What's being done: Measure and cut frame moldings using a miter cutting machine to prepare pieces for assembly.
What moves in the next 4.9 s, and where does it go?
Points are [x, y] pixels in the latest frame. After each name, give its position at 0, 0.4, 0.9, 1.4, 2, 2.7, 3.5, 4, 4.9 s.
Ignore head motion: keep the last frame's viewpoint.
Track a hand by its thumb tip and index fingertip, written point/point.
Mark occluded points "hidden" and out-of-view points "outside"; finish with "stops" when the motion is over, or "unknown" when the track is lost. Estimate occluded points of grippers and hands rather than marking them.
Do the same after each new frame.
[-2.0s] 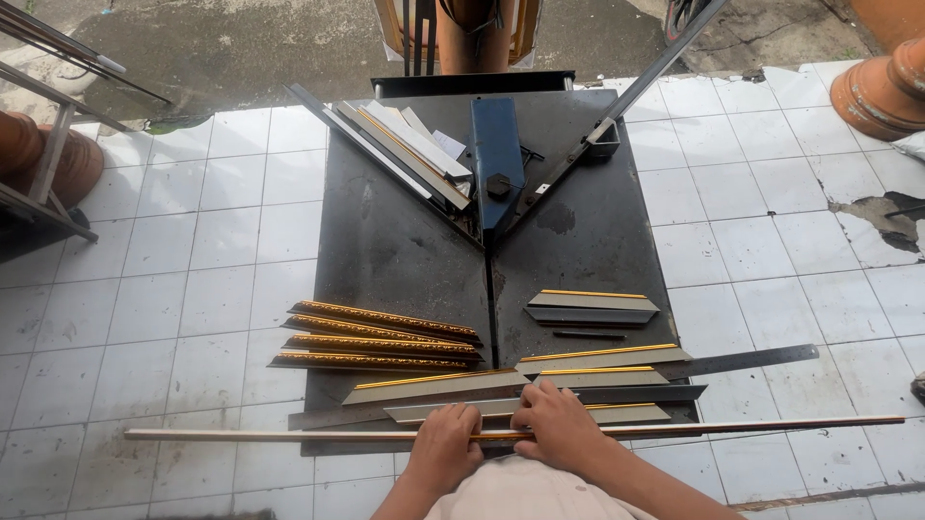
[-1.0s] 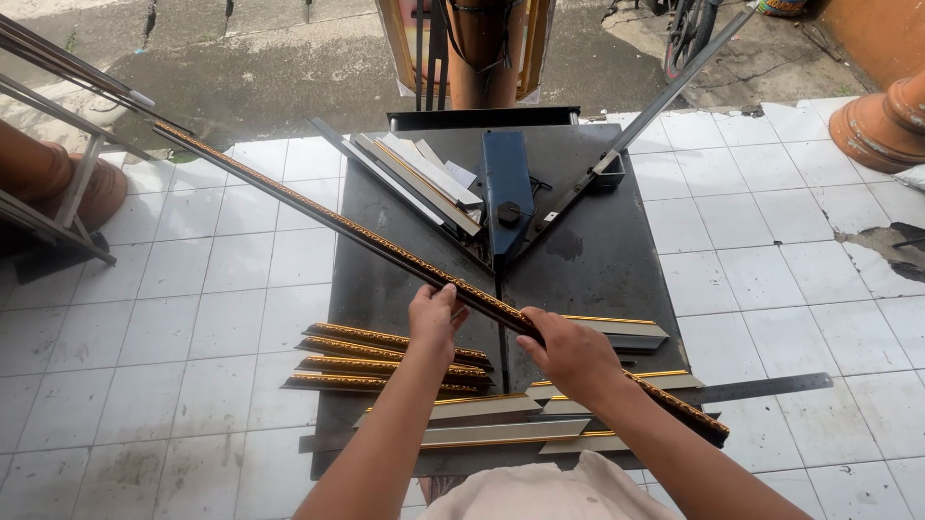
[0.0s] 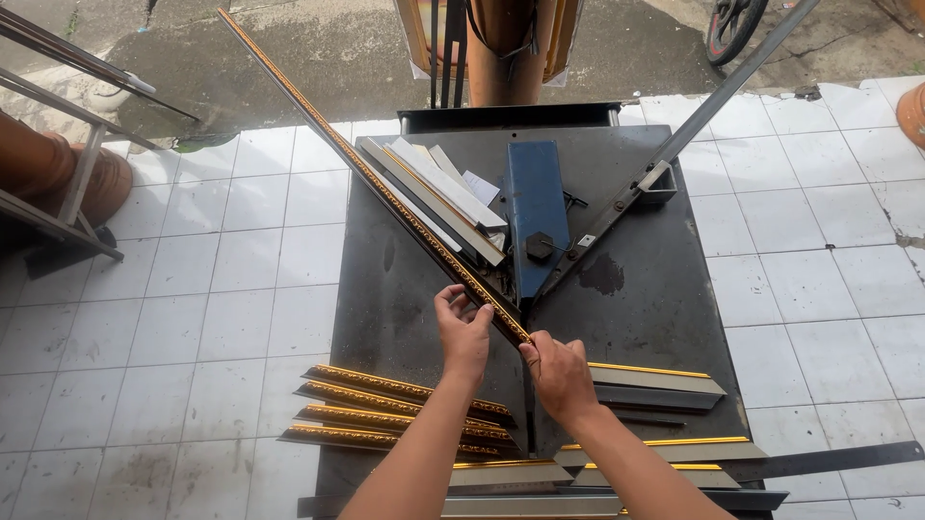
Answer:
long black and gold frame molding: [383, 185] [345, 195] [369, 190] [382, 188] [382, 189] [382, 190] [387, 171] [380, 191] [330, 225]
left hand: [490, 311]/[463, 289] [478, 320]/[441, 285] [489, 302]/[465, 272] [488, 291]/[448, 257] [486, 292]/[442, 253] [486, 291]/[442, 253] [486, 263]/[443, 226] [487, 296]/[453, 253] [399, 299]/[415, 299]
right hand: [521, 345]/[531, 349] [518, 344]/[528, 348] [585, 315]/[615, 281] [588, 317]/[619, 285] [588, 317]/[619, 285] [587, 317]/[619, 285] [585, 285]/[615, 255] [589, 318]/[621, 285] [463, 403]/[478, 438]

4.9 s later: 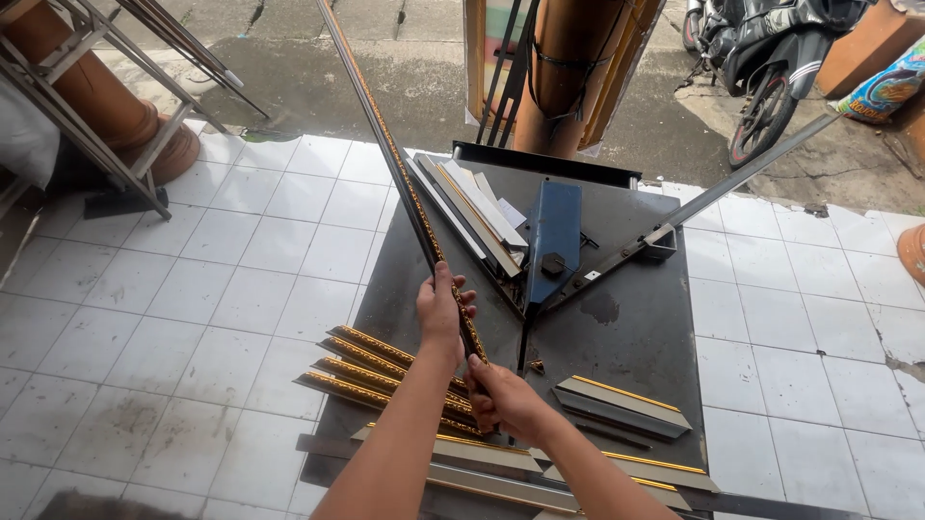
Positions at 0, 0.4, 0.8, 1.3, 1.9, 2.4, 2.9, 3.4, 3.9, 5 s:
long black and gold frame molding: [405, 195] [419, 164] [581, 276] [621, 420] [613, 426] [636, 437] [634, 437] [592, 424] [590, 428] [605, 415]
short gray mitered molding with gold edge: [623, 403] [623, 403] [623, 403] [623, 403] [623, 403] [611, 397] [555, 309] [440, 353] [433, 344] [443, 333]
left hand: [440, 264]/[449, 271] [419, 327]/[419, 327] [384, 347]/[386, 353] [327, 335]/[379, 329] [320, 378]/[378, 373] [346, 391]/[402, 383] [351, 368]/[393, 358] [396, 345]/[400, 340] [396, 338]/[395, 333] [403, 324]/[396, 321]
right hand: [471, 356]/[476, 388] [383, 279]/[401, 259] [529, 260]/[504, 271] [644, 391]/[637, 396] [618, 413]/[615, 430] [599, 395]/[598, 380] [594, 339]/[568, 314] [481, 373]/[473, 354] [477, 358]/[464, 344] [607, 445]/[606, 439]

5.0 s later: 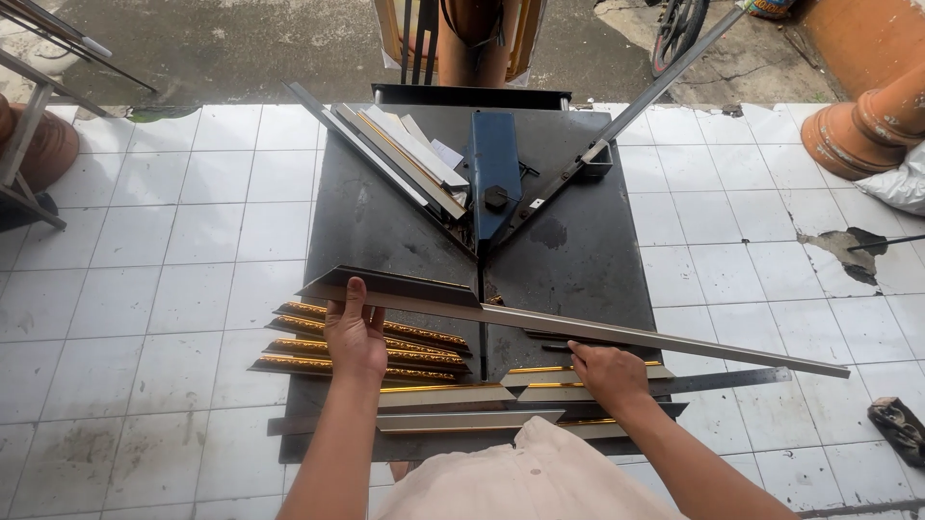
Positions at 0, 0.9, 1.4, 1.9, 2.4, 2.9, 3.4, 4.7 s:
long black and gold frame molding: [571, 328] [550, 328] [525, 338] stops
black pen: [571, 350] [486, 296] [478, 320] stops
left hand: [355, 282]/[348, 281] [341, 286]/[328, 276] [339, 308]/[328, 291] [342, 311]/[329, 291] [345, 307]/[334, 288] [349, 302]/[334, 285] [350, 299]/[337, 282] [349, 291]/[335, 277]
right hand: [576, 356]/[575, 351] [474, 306]/[465, 277] [481, 323]/[471, 311] [486, 324]/[476, 306] [489, 322]/[477, 303] [490, 318]/[478, 301] [490, 317]/[478, 299] [485, 313]/[476, 292]

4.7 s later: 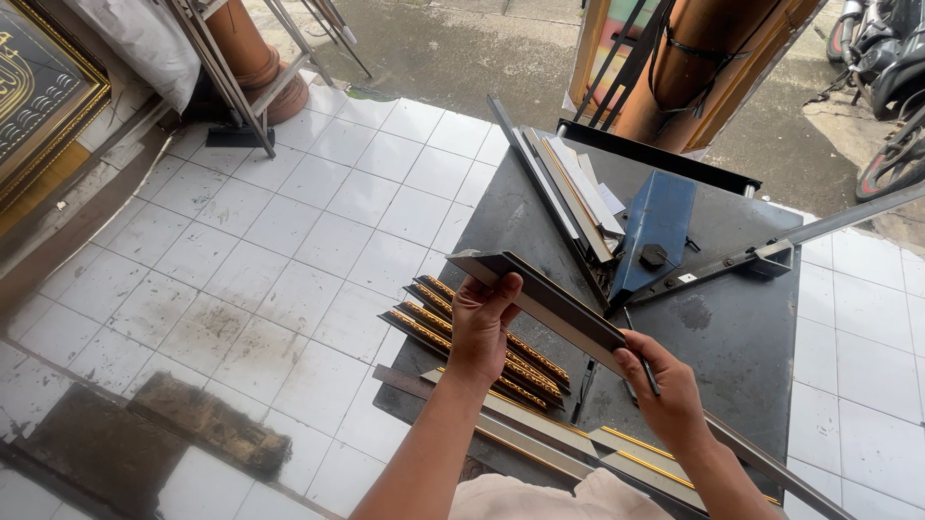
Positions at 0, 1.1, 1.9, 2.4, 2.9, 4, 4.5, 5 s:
long black and gold frame molding: [665, 396] [684, 414] [682, 415] [680, 416] [677, 415] [679, 416] [683, 421] [706, 419]
short gray mitered molding with gold edge: [552, 298] [489, 305] [492, 307] [492, 306] [489, 305] [491, 306] [487, 308] [478, 345]
black pen: [643, 358] [635, 341] [624, 341] [624, 341] [624, 338] [623, 340] [634, 367] [681, 418]
left hand: [516, 285]/[506, 268] [444, 289]/[438, 281] [446, 289]/[438, 281] [447, 289]/[437, 280] [445, 290]/[437, 279] [448, 289]/[440, 280] [445, 295]/[441, 288] [439, 297]/[430, 303]
right hand: [620, 357]/[615, 335] [589, 344]/[600, 344] [579, 345]/[589, 347] [580, 346]/[590, 349] [580, 345]/[590, 348] [580, 346]/[588, 348] [619, 355]/[602, 351] [655, 405]/[652, 405]

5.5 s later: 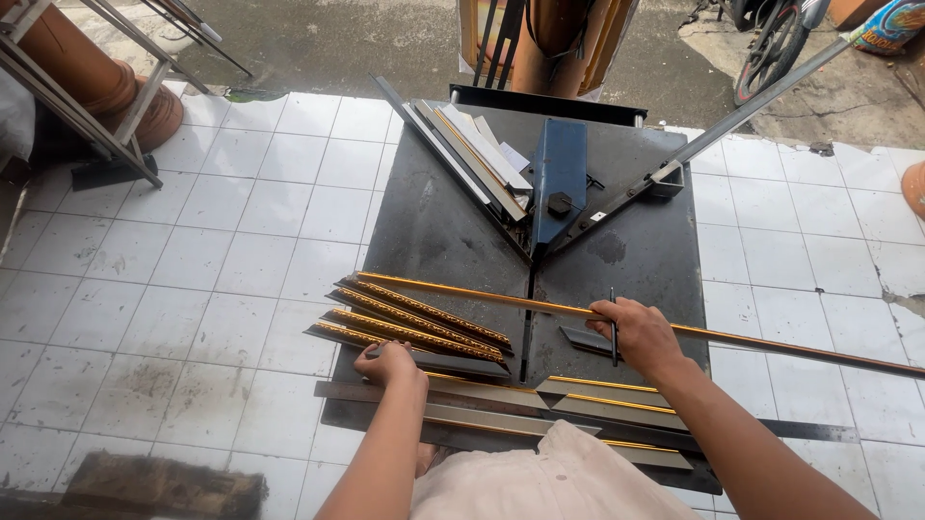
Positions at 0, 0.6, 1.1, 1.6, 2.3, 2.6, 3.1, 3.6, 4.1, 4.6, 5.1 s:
long black and gold frame molding: [636, 319] [649, 339] [645, 265] [585, 145] [645, 174] [612, 318] [600, 280] [557, 291] [618, 277] [716, 276] [672, 256]
short gray mitered molding with gold edge: [441, 363] [526, 376] [534, 383] stops
black pen: [613, 326] [612, 341] [589, 249] [646, 212] [743, 148] [630, 343] [614, 370] stops
small gold molding offcut: [546, 306] [546, 306] [546, 306] [546, 306] [546, 306] [546, 306] [546, 306] [546, 306] [613, 307] [771, 319] hidden
left hand: [395, 349]/[373, 352] [480, 360]/[472, 362] [556, 255]/[573, 272] [600, 124]/[585, 104] [645, 195]/[621, 180] [559, 354]/[548, 329] [510, 344]/[503, 316] [483, 356]/[472, 330] [525, 355]/[516, 331] [675, 313]/[651, 298] [648, 306]/[621, 299]
right hand: [594, 320]/[590, 314] [594, 336]/[589, 329] [554, 242]/[567, 237] [526, 11]/[526, 19] [742, 107]/[685, 109] [647, 307]/[626, 348] [600, 373]/[597, 360] [595, 338]/[590, 332] [610, 309]/[611, 299] [795, 317]/[779, 308] [737, 283]/[723, 281]

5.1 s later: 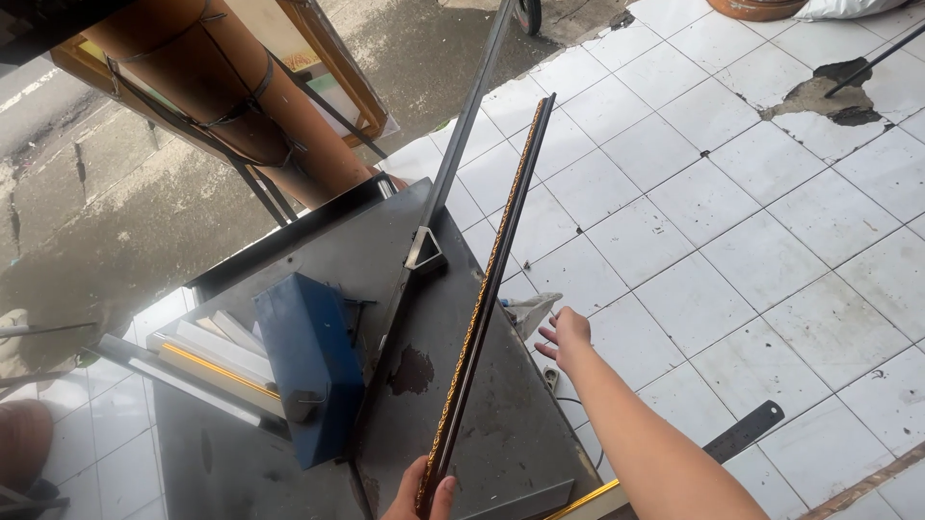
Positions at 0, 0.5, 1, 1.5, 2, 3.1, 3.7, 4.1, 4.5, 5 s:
long black and gold frame molding: [465, 368] [469, 410] outside outside outside outside outside outside outside outside
left hand: [458, 472]/[438, 465] outside/[413, 487] outside outside outside outside outside outside outside outside
right hand: [564, 321]/[558, 315] [499, 405]/[479, 412] outside outside outside outside outside outside outside outside

